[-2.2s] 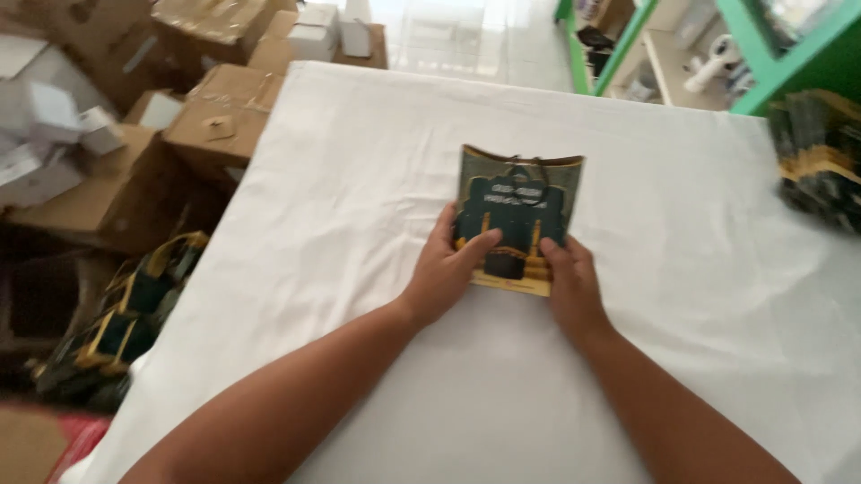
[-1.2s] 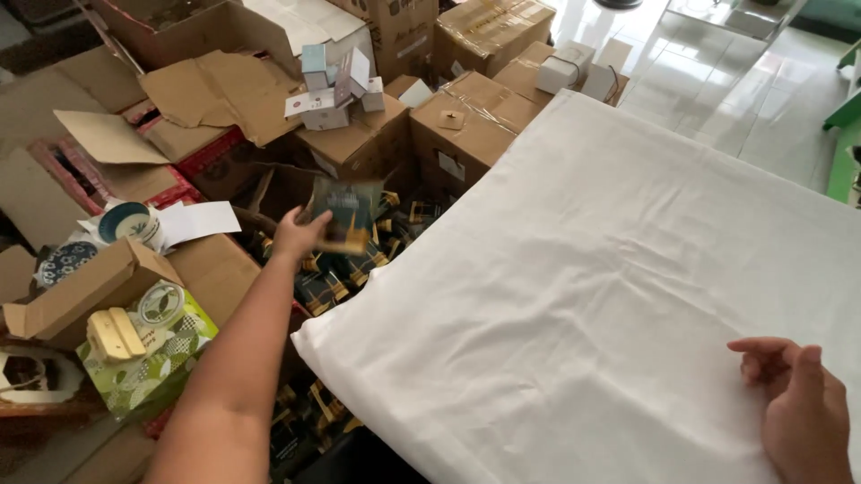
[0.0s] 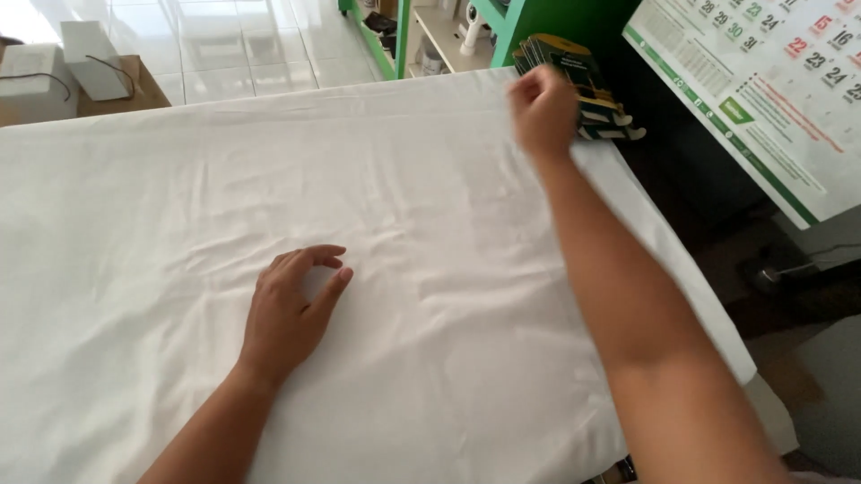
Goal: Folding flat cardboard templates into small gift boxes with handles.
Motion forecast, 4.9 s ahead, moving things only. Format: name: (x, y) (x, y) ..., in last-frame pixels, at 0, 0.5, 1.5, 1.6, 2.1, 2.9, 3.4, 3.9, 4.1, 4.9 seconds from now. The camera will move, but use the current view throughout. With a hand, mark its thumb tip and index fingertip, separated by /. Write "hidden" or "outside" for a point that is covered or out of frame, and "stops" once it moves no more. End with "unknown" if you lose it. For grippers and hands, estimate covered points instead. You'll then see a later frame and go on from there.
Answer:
green and gold gift box: (581, 83) (578, 84) (289, 169) (261, 228) (257, 243) (274, 253) (270, 276) (250, 262) (244, 275) (248, 277)
left hand: (343, 272)/(342, 257) (344, 271)/(344, 259) (189, 230)/(179, 205) (205, 233)/(204, 215) (214, 236)/(209, 218) (266, 278)/(200, 228) (296, 346)/(183, 226) (298, 284)/(194, 213) (292, 285)/(111, 240) (211, 289)/(240, 266)
right hand: (518, 82)/(518, 90) (558, 99)/(572, 81) (369, 188)/(374, 171) (329, 222)/(325, 212) (350, 236)/(356, 160) (323, 275)/(321, 209) (328, 335)/(349, 211) (313, 269)/(355, 177) (311, 271)/(303, 221) (308, 272)/(306, 238)

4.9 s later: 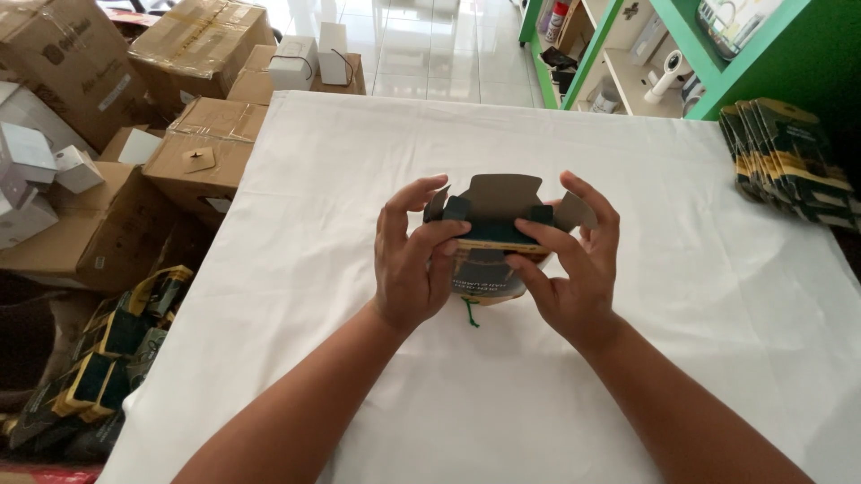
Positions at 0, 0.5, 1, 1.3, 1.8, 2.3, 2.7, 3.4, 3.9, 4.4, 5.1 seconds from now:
green and gold gift box: (492, 242) (491, 238) (507, 251) (515, 247) (512, 245) (508, 244) (509, 245) (517, 247) (510, 253) stops
left hand: (448, 242)/(467, 232) (434, 222)/(461, 218) (486, 279)/(506, 246) (518, 301)/(512, 260) (508, 296)/(508, 263) (504, 288)/(500, 265) (507, 299)/(504, 272) (500, 299)/(503, 246) (519, 335)/(518, 284) (508, 322)/(512, 264) (501, 297)/(493, 270)
right hand: (510, 256)/(521, 227) (554, 253)/(565, 212) (524, 297)/(529, 246) (524, 285)/(546, 249) (533, 282)/(525, 252) (513, 279)/(510, 265) (515, 289)/(534, 275) (541, 260)/(530, 251) (533, 301)/(539, 273) (519, 296)/(540, 275) (516, 288)/(533, 285)

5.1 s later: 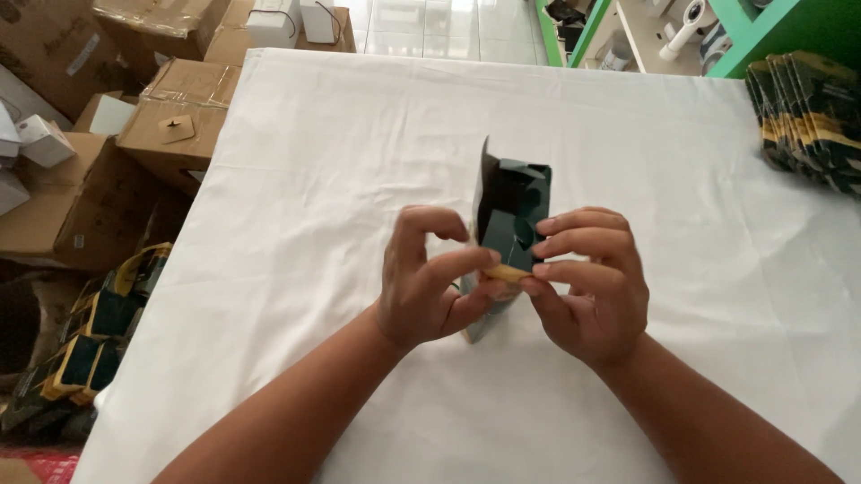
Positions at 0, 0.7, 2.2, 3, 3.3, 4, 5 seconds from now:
green and gold gift box: (509, 237) (517, 223) (533, 223) (536, 222) (516, 219) stops
left hand: (502, 288)/(493, 258) (470, 239)/(466, 213) (499, 254)/(491, 239) (507, 253)/(496, 232) (495, 238)/(500, 213) (513, 242)/(520, 234) (516, 236)/(519, 234)
right hand: (520, 277)/(540, 274) (600, 240)/(647, 176) (538, 228)/(534, 227) (529, 242)/(528, 239) (545, 233)/(517, 195) (538, 226)/(539, 215) (529, 275)/(552, 213)

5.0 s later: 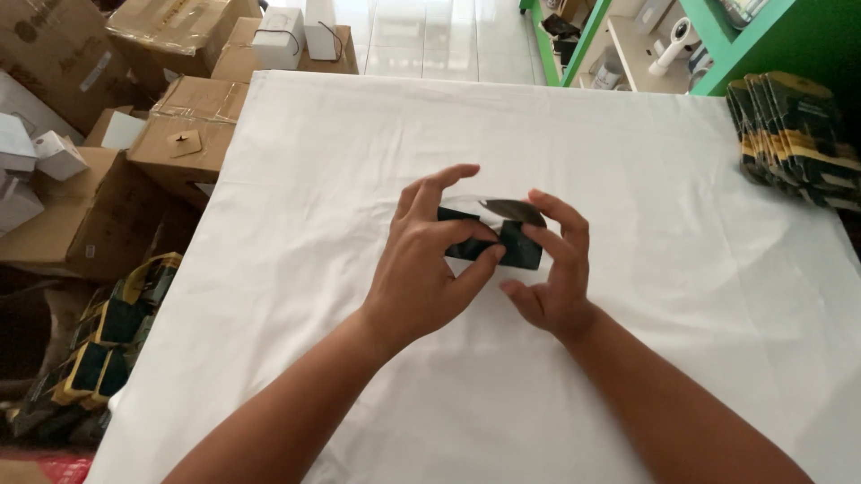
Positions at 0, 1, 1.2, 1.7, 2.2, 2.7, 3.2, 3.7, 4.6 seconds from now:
green and gold gift box: (491, 234) (479, 218) (483, 222) (487, 210) (488, 204) (508, 209) (530, 243) (500, 220) (506, 223)
left hand: (495, 249)/(499, 246) (460, 238)/(459, 203) (475, 247)/(452, 195) (481, 232)/(435, 184) (490, 277)/(447, 197) (515, 283)/(509, 228) (528, 317)/(533, 274) (510, 298)/(503, 227) (522, 294)/(497, 249)
right hand: (508, 284)/(528, 227) (513, 248)/(528, 209) (523, 251)/(536, 205) (528, 249)/(544, 207) (474, 270)/(521, 211) (515, 250)/(585, 167) (585, 216)/(579, 204) (529, 230)/(557, 167) (531, 218)/(545, 204)

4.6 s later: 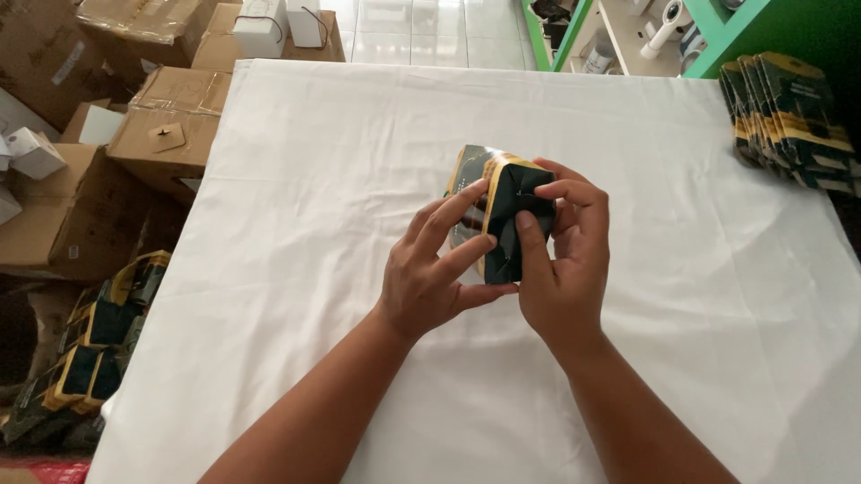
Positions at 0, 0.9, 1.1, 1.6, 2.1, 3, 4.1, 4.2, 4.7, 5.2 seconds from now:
green and gold gift box: (504, 215) (496, 213) (485, 201) (492, 183) (471, 203) (440, 168) (475, 203) (477, 204) (484, 211) (481, 212)
left hand: (521, 286)/(496, 242) (521, 281)/(496, 240) (502, 252)/(468, 222) (452, 194)/(436, 144) (452, 221)/(445, 177) (428, 192)/(375, 163) (503, 266)/(438, 161) (496, 261)/(432, 163) (492, 261)/(443, 175) (489, 261)/(446, 183)
right hand: (531, 210)/(545, 195) (517, 213)/(517, 188) (466, 255)/(539, 163) (515, 211)/(578, 144) (511, 219)/(543, 163) (540, 207)/(550, 198) (495, 234)/(513, 167) (550, 209)/(517, 177) (587, 106)/(563, 158) (538, 185)/(508, 167)

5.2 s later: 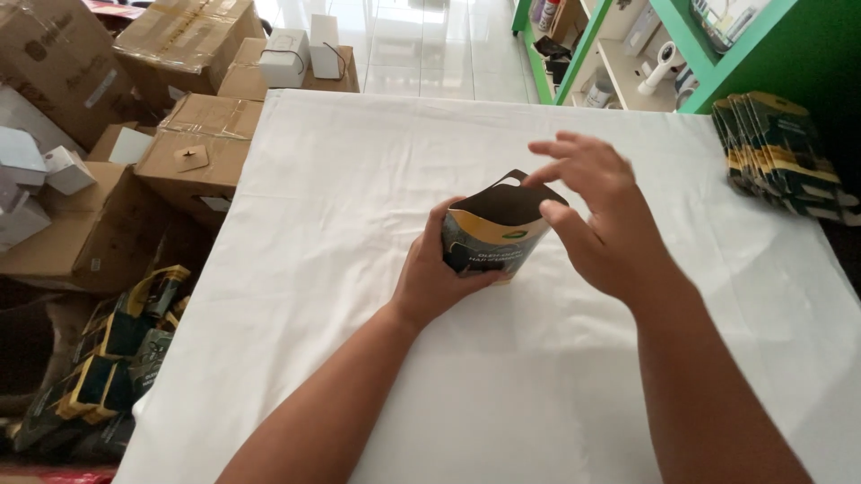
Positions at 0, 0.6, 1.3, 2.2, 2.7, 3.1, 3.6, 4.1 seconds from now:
green and gold gift box: (498, 230) (493, 234) (502, 237) (493, 225) (490, 225) (505, 245) (507, 247) (495, 246)
left hand: (504, 275)/(465, 203) (486, 245)/(481, 216) (488, 254)/(486, 240) (483, 295)/(462, 188) (502, 253)/(465, 212) (503, 255)/(485, 223) (487, 235)/(479, 230) (460, 224)/(471, 227)
right hand: (552, 204)/(525, 188) (528, 224)/(523, 202) (519, 251)/(518, 226) (522, 278)/(511, 215) (530, 239)/(577, 174) (539, 233)/(534, 220) (535, 230)/(529, 225) (549, 230)/(513, 222)

